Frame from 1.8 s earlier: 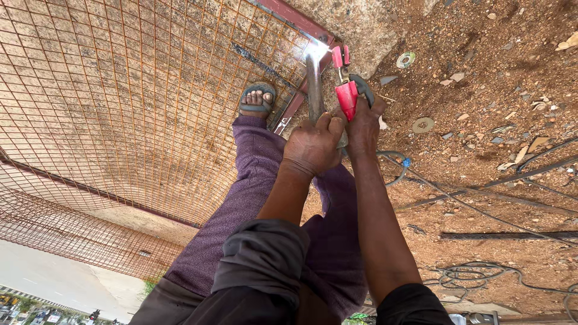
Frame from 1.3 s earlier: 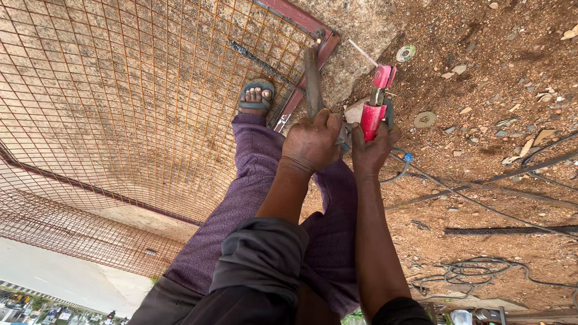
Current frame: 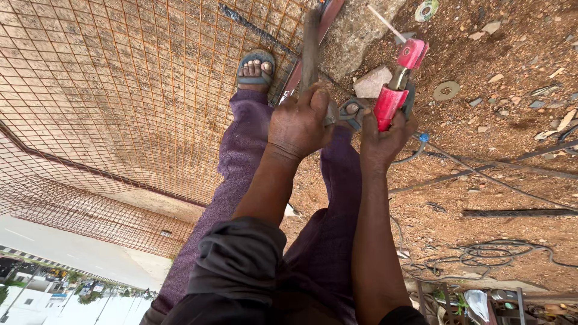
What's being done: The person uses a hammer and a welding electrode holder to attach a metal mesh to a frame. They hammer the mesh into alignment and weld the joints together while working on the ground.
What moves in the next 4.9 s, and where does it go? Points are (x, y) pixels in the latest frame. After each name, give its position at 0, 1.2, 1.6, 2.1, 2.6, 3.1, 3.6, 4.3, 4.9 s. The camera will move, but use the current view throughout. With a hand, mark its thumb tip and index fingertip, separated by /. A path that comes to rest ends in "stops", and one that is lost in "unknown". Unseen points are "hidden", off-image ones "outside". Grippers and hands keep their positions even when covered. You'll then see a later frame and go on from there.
hammer with wooden handle: (310, 65) (289, 75) (289, 79) (296, 69) (299, 73) (296, 59) (300, 82) (273, 36) (275, 35)
red welding electrode holder: (397, 86) (397, 88) (396, 87) (381, 89) (362, 73) (389, 82) (400, 100) outside outside
left hand: (330, 123)/(320, 95) (301, 117)/(285, 85) (305, 120)/(287, 88) (308, 106)/(292, 76) (312, 117)/(292, 90) (325, 102)/(306, 77) (321, 117)/(310, 90) (309, 86)/(298, 61) (308, 83)/(297, 63)
right hand: (369, 113)/(382, 109) (368, 113)/(376, 113) (369, 113)/(379, 109) (358, 114)/(372, 107) (350, 99)/(370, 89) (361, 112)/(378, 106) (371, 124)/(381, 122) (327, 32)/(349, 3) (337, 39)/(357, 18)

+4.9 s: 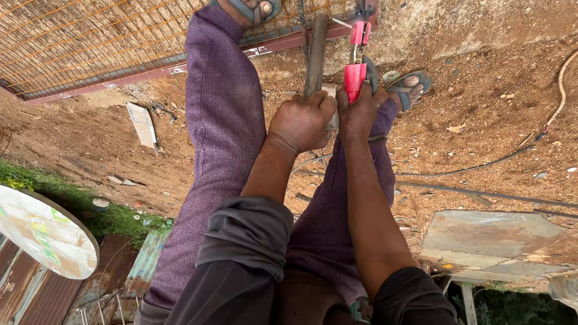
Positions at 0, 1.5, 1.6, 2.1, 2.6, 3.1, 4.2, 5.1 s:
hammer with wooden handle: (315, 70) (314, 55) (317, 59) (318, 59) (318, 56) stops
red welding electrode holder: (356, 61) (371, 65) (368, 61) (360, 55) (357, 48) (359, 48) (357, 45) (364, 42)
left hand: (321, 125)/(324, 108) (314, 115)/(316, 83) (323, 117)/(323, 90) (323, 121)/(327, 100) (323, 119)/(326, 96) (323, 122)/(326, 97) (324, 122)/(327, 94) (322, 122)/(324, 98)
right hand: (341, 91)/(360, 86) (353, 91)/(369, 88) (350, 89)/(371, 85) (344, 81)/(369, 72) (344, 78)/(367, 69) (344, 78)/(368, 70) (343, 76)/(366, 68) (348, 74)/(369, 68)

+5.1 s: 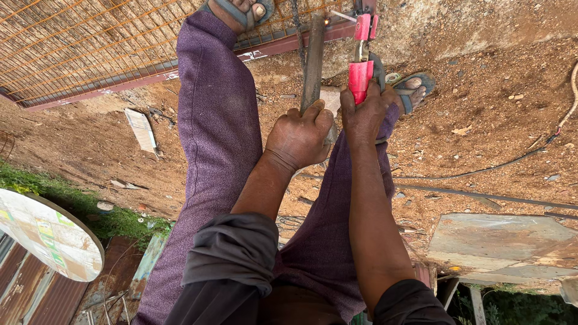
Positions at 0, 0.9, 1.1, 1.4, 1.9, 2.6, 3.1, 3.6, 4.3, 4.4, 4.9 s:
hammer with wooden handle: (312, 74) (308, 80) (299, 80) (313, 82) (318, 73) (334, 79) stops
red welding electrode holder: (361, 59) (389, 65) (391, 67) (396, 66) (400, 65) (389, 67) (379, 65) stops
left hand: (319, 140)/(321, 117) (311, 142)/(313, 118) (303, 141)/(300, 109) (316, 140)/(310, 105) (323, 135)/(318, 98) (344, 141)/(337, 106) (340, 140)/(337, 113) (341, 138)/(336, 110) stops
right hand: (345, 90)/(366, 84) (369, 95)/(386, 89) (370, 97)/(386, 91) (372, 92)/(389, 87) (376, 91)/(391, 90) (371, 97)/(392, 90) (363, 92)/(388, 81) (363, 95)/(381, 85) stops

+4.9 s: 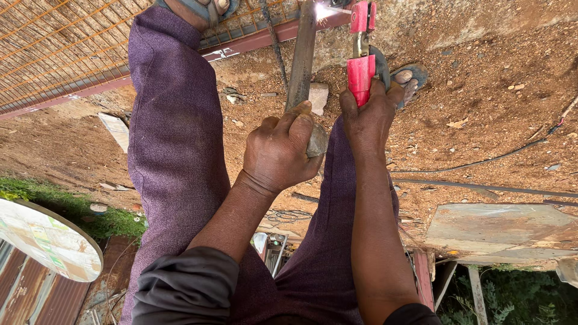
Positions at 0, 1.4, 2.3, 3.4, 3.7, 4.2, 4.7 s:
hammer with wooden handle: (301, 74) (265, 90) (222, 84) (221, 77) (230, 79) (227, 76) (214, 79)
red welding electrode holder: (361, 54) (376, 51) (325, 60) (314, 65) (309, 62) (310, 49) (337, 61)
left hand: (314, 147)/(306, 113) (279, 161)/(262, 118) (235, 136)/(216, 103) (240, 129)/(220, 94) (251, 134)/(231, 95) (256, 132)/(235, 95) (230, 125)/(211, 95)
right hand: (345, 92)/(368, 81) (359, 86)/(375, 83) (329, 95)/(351, 84) (322, 99)/(340, 88) (319, 94)/(341, 76) (321, 85)/(340, 72) (330, 86)/(353, 74)

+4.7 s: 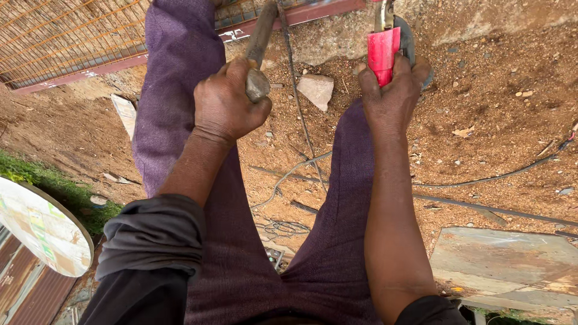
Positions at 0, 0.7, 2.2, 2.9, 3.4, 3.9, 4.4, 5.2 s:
hammer with wooden handle: (257, 47) (265, 41) (257, 54) (262, 79) (267, 62) (290, 100) (307, 101) (319, 54)
red welding electrode holder: (384, 32) (371, 40) (482, 14) stops
left hand: (265, 96)/(252, 62) (264, 91)/(250, 56) (266, 110)/(252, 65) (261, 139)/(255, 114) (269, 118)/(261, 104) (296, 164)/(283, 164) (324, 139)/(306, 134) (346, 105)/(337, 94)
right hand: (364, 71)/(387, 62) (353, 82)/(376, 70) (408, 59)/(436, 37) (239, 91)/(249, 88) (244, 102)/(247, 98) (264, 121)/(276, 115) (287, 115)/(299, 110) (303, 58)/(312, 50)

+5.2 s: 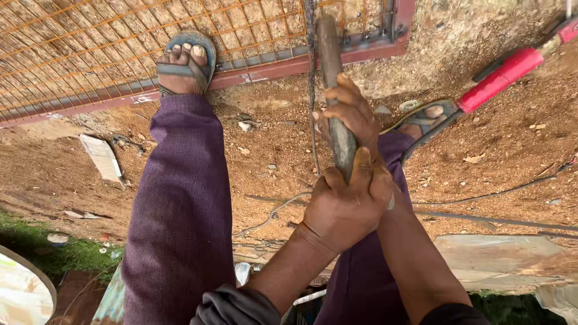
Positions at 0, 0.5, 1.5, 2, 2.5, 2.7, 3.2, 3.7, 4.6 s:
hammer with wooden handle: (338, 113) (282, 168) (265, 133) (267, 124) (266, 127) (263, 127) (261, 125) (275, 125) (275, 125)
red welding electrode holder: (524, 63) (524, 63) (524, 63) (524, 63) (524, 63) (524, 63) (481, 85) (430, 129) (402, 109)
pale pinkish stone: (320, 122) (320, 122) (320, 122) (323, 119) (345, 147) (335, 149) stops
left hand: (379, 176)/(369, 167) (303, 248)/(296, 240) (288, 212)/(270, 170) (284, 201)/(267, 156) (284, 201)/(265, 154) (282, 208)/(267, 163) (278, 196)/(265, 165) (287, 194)/(276, 153) (293, 190)/(282, 150)
right hand: (313, 110)/(324, 103) (259, 173)/(268, 165) (320, 103)/(324, 107) (334, 133)/(342, 115) (347, 161)/(370, 151) (413, 114)/(435, 117) (466, 94)/(470, 91) (432, 149)/(433, 134) (377, 131)/(407, 126)

